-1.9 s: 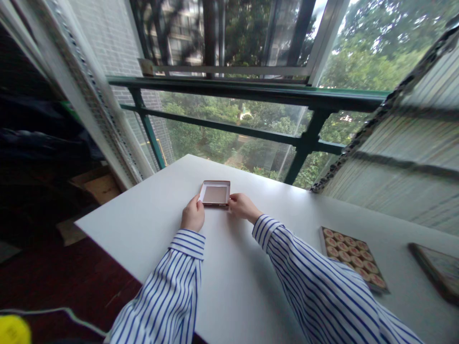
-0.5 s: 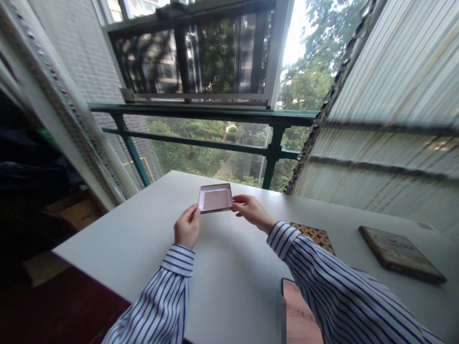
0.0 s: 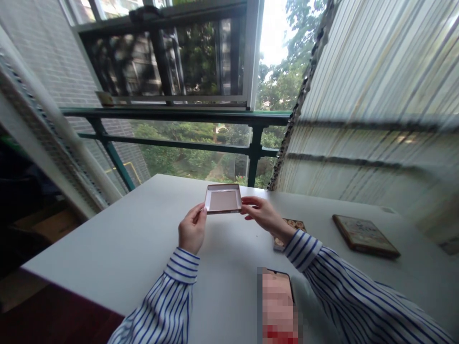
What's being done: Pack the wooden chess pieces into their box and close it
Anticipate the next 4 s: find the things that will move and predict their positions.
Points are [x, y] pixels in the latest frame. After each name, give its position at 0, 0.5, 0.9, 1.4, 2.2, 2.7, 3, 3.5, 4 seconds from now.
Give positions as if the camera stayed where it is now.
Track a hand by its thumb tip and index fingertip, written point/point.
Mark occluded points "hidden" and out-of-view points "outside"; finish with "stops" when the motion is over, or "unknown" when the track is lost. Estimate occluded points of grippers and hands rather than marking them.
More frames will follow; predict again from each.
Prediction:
printed cardboard chess box lid: [223, 199] [253, 203] [271, 205] [284, 210] [287, 216] [290, 222] [288, 221] [287, 224] [281, 220]
left hand: [206, 210]/[206, 204] [237, 210]/[233, 203] [256, 210]/[251, 204] [267, 218]/[265, 211] [267, 226]/[266, 211] [266, 228]/[261, 209] [265, 227]/[261, 211] [263, 225]/[261, 214] [262, 223]/[256, 213]
right hand: [242, 206]/[239, 202] [273, 214]/[268, 208] [293, 219]/[287, 213] [309, 229]/[301, 222] [313, 237]/[309, 223] [315, 236]/[312, 222] [314, 236]/[313, 222] [314, 235]/[313, 220] [310, 235]/[308, 221]

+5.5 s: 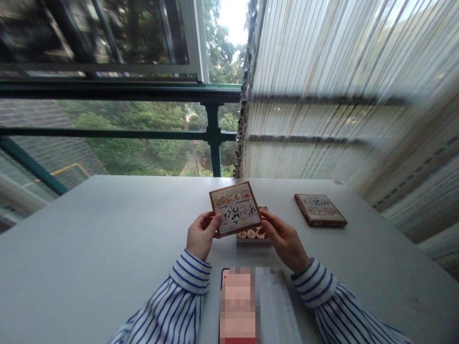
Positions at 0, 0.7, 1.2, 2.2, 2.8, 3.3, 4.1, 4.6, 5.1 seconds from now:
printed cardboard chess box lid: [235, 208] [238, 210] [239, 209] [242, 216] [243, 216] [243, 217] [237, 210] [239, 207] [241, 204]
right hand: [264, 223]/[259, 211] [265, 220]/[259, 211] [265, 220]/[262, 211] [272, 217]/[266, 209] [273, 216]/[268, 209] [273, 216]/[268, 209] [270, 216]/[266, 207] [267, 220]/[264, 209] [263, 223]/[260, 210]

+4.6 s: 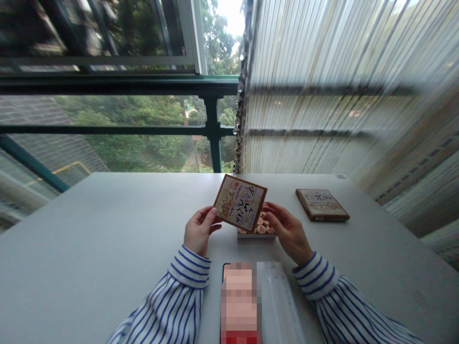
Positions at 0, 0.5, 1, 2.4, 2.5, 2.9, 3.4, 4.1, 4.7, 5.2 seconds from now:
printed cardboard chess box lid: [240, 203] [241, 199] [241, 198] [248, 214] [248, 214] [246, 209] [238, 197] [244, 196] [245, 198] [247, 203]
left hand: [216, 210]/[213, 208] [220, 212]/[216, 210] [226, 216]/[220, 215] [222, 214]/[221, 211] [224, 216]/[222, 212] [221, 213]/[219, 211] [219, 212]/[217, 211] [225, 216]/[221, 208] [229, 226]/[226, 207] [228, 223]/[228, 210]
right hand: [268, 215]/[265, 204] [264, 218]/[261, 205] [264, 218]/[262, 204] [276, 209]/[272, 202] [277, 209]/[273, 201] [277, 210]/[274, 199] [265, 219]/[263, 203] [267, 216]/[264, 204] [270, 212]/[266, 203] [272, 211]/[267, 203]

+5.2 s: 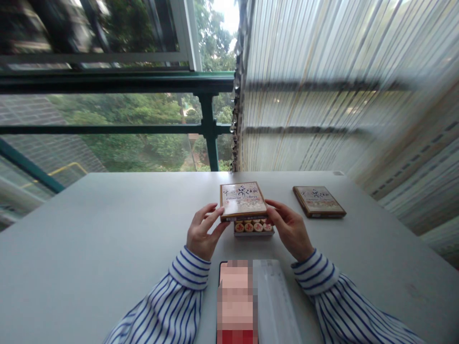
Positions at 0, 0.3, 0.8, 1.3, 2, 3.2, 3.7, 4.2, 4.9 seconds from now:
printed cardboard chess box lid: [243, 201] [242, 201] [242, 202] [243, 204] [259, 199] [252, 186] stops
left hand: [224, 222]/[224, 208] [223, 221]/[223, 207] [222, 221]/[222, 206] [223, 222]/[221, 207] [237, 203]/[239, 189] [235, 187]/[236, 179] stops
right hand: [269, 209]/[264, 201] [264, 218]/[264, 200] [264, 221]/[262, 203] [267, 222]/[264, 204] [282, 210]/[279, 194] [273, 186]/[269, 176] stops

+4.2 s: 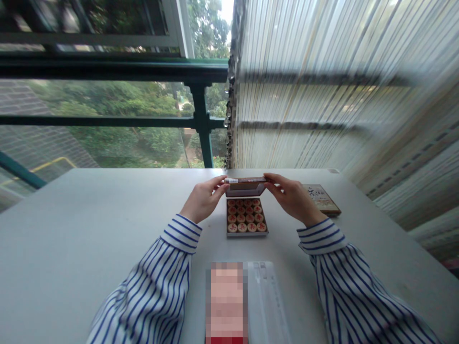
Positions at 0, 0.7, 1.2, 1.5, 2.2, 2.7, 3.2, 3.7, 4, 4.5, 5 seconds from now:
left hand: [228, 186]/[229, 177] [229, 187]/[229, 178] [228, 187]/[228, 178] [228, 186]/[229, 179] [229, 188]/[230, 182] [229, 189]/[230, 182] [228, 190]/[230, 184] [229, 190]/[231, 185] [228, 191]/[231, 187] [229, 192]/[231, 188] [229, 197]/[232, 193]
right hand: [267, 185]/[262, 175] [267, 185]/[262, 175] [268, 186]/[262, 177] [268, 187]/[262, 177] [268, 188]/[262, 179] [268, 189]/[262, 181] [268, 189]/[262, 182] [268, 190]/[262, 183] [269, 191]/[262, 183] [270, 192]/[262, 185] [271, 197]/[264, 188]

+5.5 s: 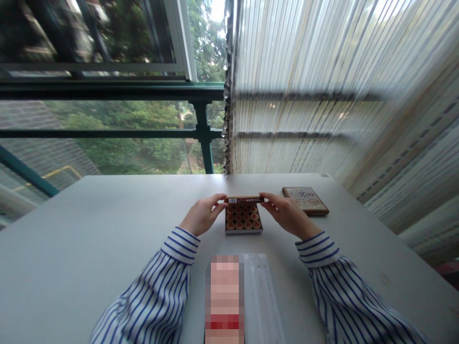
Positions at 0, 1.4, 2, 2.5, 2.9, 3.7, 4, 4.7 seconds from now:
printed cardboard chess box lid: [245, 200] [244, 207] [243, 210] [243, 211] [243, 212] stops
left hand: [226, 204]/[228, 198] [226, 220]/[227, 210] [227, 224]/[228, 214] [227, 227]/[229, 216] [227, 228]/[230, 219] [228, 230]/[230, 223] stops
right hand: [264, 204]/[258, 195] [266, 219]/[258, 209] [266, 224]/[259, 215] [266, 226]/[259, 217] [266, 228]/[259, 220] [265, 230]/[258, 223] [264, 231]/[258, 224] [264, 232]/[259, 228]

